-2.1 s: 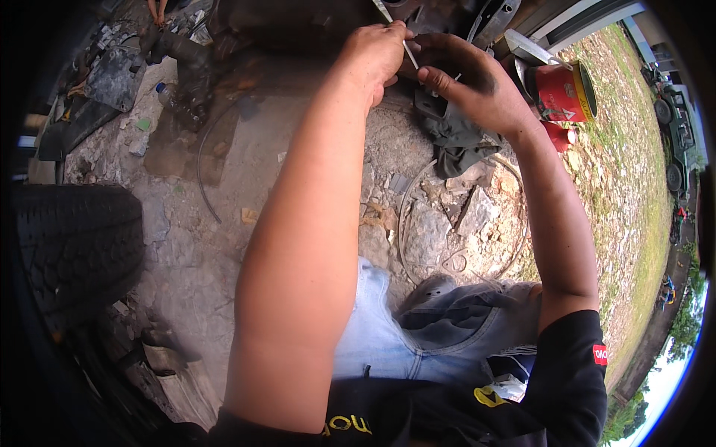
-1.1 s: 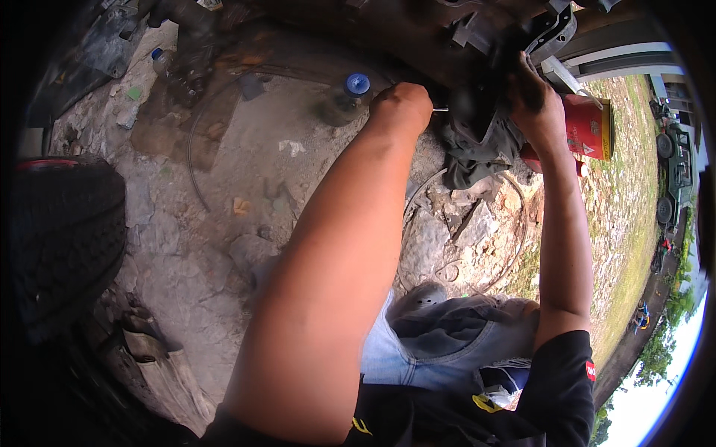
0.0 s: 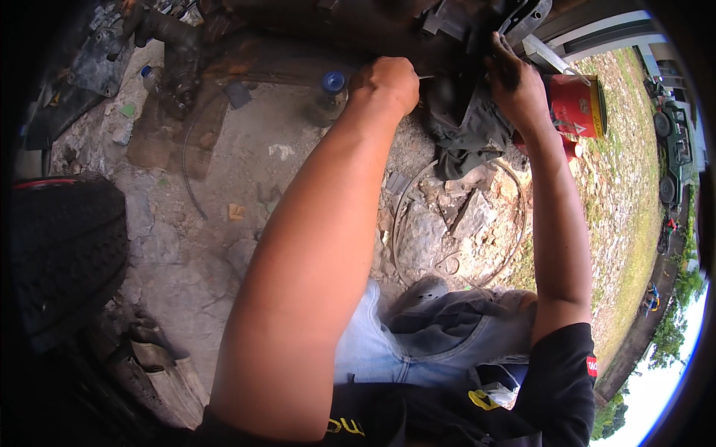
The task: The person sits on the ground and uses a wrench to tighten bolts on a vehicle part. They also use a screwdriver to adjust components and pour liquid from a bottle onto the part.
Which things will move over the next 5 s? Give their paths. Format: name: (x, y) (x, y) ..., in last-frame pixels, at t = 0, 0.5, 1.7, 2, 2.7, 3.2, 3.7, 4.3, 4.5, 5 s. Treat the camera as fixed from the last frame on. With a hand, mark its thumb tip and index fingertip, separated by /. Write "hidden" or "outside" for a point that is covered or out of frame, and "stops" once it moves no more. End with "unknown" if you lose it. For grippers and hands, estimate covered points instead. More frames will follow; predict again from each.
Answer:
silver wrench: (424, 77) (442, 66) (452, 35) (447, 66) (433, 43) hidden hidden hidden hidden hidden
dark metal socket wrench: hidden hidden hidden hidden hidden (531, 55) (552, 8) (556, 20) (544, 34) (547, 21)
left hand: (399, 91)/(398, 90) (415, 83)/(410, 80) (429, 69)/(421, 64) (427, 81)/(420, 78) (417, 67)/(408, 44) (457, 93)/(404, 67) (471, 119)/(441, 105) (472, 125)/(442, 111) (468, 127)/(437, 109) (446, 131)/(415, 94)
right hand: (489, 61)/(489, 36) (486, 63)/(489, 36) (480, 60)/(484, 35) (481, 61)/(484, 35) (481, 62)/(471, 27) (509, 39)/(510, 30) outside (525, 6)/(526, 2) (523, 12)/(522, 10) (529, 8)/(528, 5)

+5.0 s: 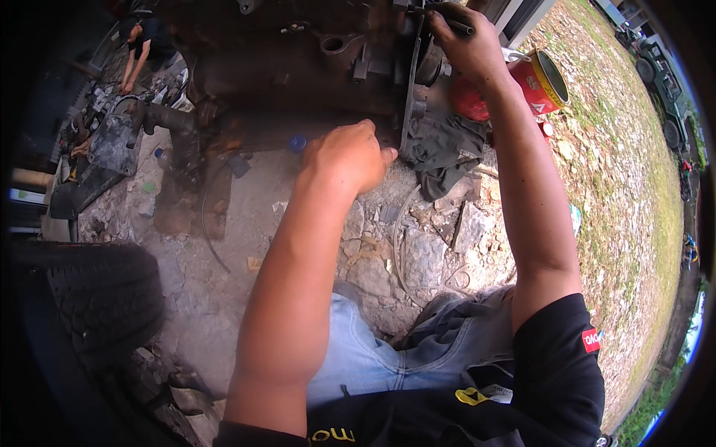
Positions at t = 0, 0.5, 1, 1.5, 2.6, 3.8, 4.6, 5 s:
dark metal socket wrench: (450, 21) (439, 64) (427, 51) (427, 52) (415, 71) (417, 64) (420, 83) (426, 70)
left hand: (389, 156)/(362, 133) (383, 146)/(354, 132) (368, 137)/(339, 134) (369, 137)/(339, 133) (366, 136)/(337, 129) stops
right hand: (427, 19)/(431, 15) (415, 66)/(417, 54) (412, 58)/(412, 52) (408, 66)/(405, 59) (412, 84)/(414, 80) (403, 77)/(400, 70) (414, 90)/(406, 88) (420, 79)/(411, 80)

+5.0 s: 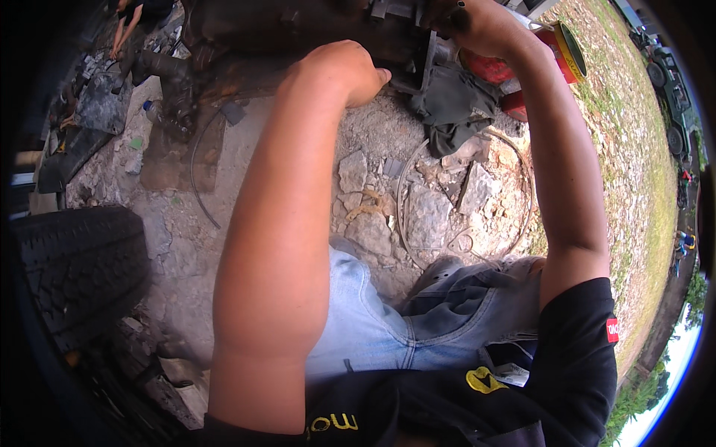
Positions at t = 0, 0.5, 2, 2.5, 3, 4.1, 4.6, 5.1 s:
dark metal socket wrench: (454, 16) (448, 14) (459, 14) (446, 18) (456, 10) (440, 10) hidden hidden
left hand: (383, 75)/(348, 63) (383, 73)/(347, 59) (383, 78)/(345, 61) (382, 78)/(346, 62) (379, 76)/(342, 62) (388, 66)/(354, 62) (371, 41)/(337, 46) (377, 43)/(344, 45)
right hand: (447, 23)/(436, 24) (440, 26)/(432, 24) (437, 16)/(425, 11) (437, 26)/(422, 19) (441, 18)/(446, 17) (420, 26)/(421, 20) (408, 43)/(413, 34) (407, 45)/(424, 38)

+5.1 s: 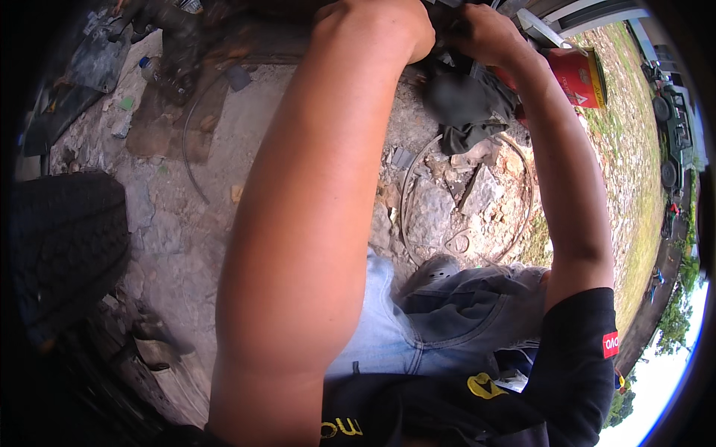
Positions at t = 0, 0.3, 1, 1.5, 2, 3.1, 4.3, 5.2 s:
left hand: (431, 27)/(389, 22) (427, 27)/(384, 22) (412, 23)/(366, 23) (411, 20)/(364, 19) (412, 20)/(366, 21) (417, 24)/(372, 22) outside outside
right hand: (446, 36)/(463, 33) (443, 25)/(456, 19) (445, 17)/(457, 16) (448, 37)/(457, 36) (448, 38)/(458, 34) (452, 35)/(458, 30) (511, 113)/(511, 100) (398, 66)/(393, 63)

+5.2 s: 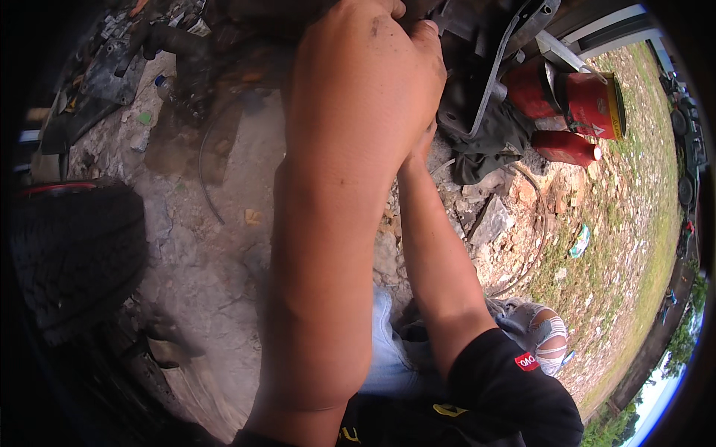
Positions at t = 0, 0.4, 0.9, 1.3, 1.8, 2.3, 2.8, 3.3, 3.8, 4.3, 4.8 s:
silver wrench: hidden hidden (427, 96) (423, 106) (420, 103) (417, 102) (431, 119) (425, 117) (418, 115) (411, 113) (418, 103)
left hand: (439, 23)/(407, 23) (473, 6)/(445, 8) outside outside outside outside unknown
right hand: (412, 96)/(408, 92) (401, 108)/(396, 106) (409, 105)/(403, 102) (410, 118)/(409, 117) (404, 116)/(402, 116) (408, 118)/(405, 117) (426, 124)/(422, 123) (392, 114)/(389, 115) (393, 118)/(393, 114) (440, 89)/(436, 91) (439, 75)/(439, 72)

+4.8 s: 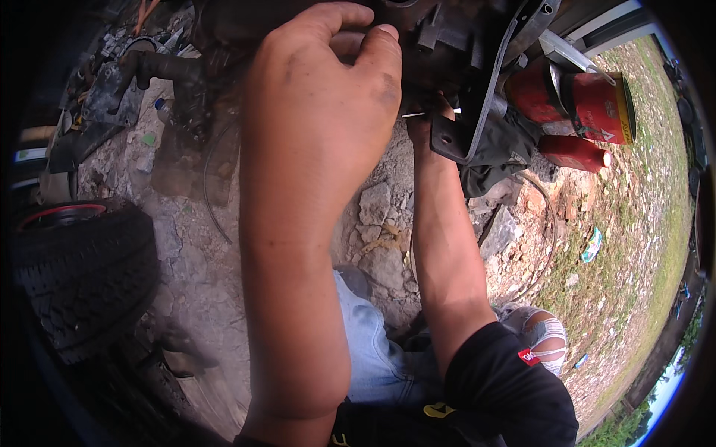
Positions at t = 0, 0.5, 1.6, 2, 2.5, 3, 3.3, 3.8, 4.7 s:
silver wrench: (417, 115) (415, 116) hidden hidden (455, 116) (455, 111) (459, 111) hidden hidden
left hand: (430, 27)/(394, 19) (403, 36)/(377, 26) (393, 34)/(368, 23) (406, 34)/(378, 23) (421, 31)/(392, 20) (398, 37)/(375, 29) (406, 30)/(379, 26) (394, 26)/(364, 22) outside/(358, 2)
right hand: (437, 85)/(437, 82) (438, 90)/(437, 86) (429, 92)/(429, 91) (430, 91)/(431, 90) (449, 101)/(438, 89) (438, 97)/(438, 95) (446, 93)/(444, 88) (422, 122)/(423, 118) (446, 123)/(435, 128)

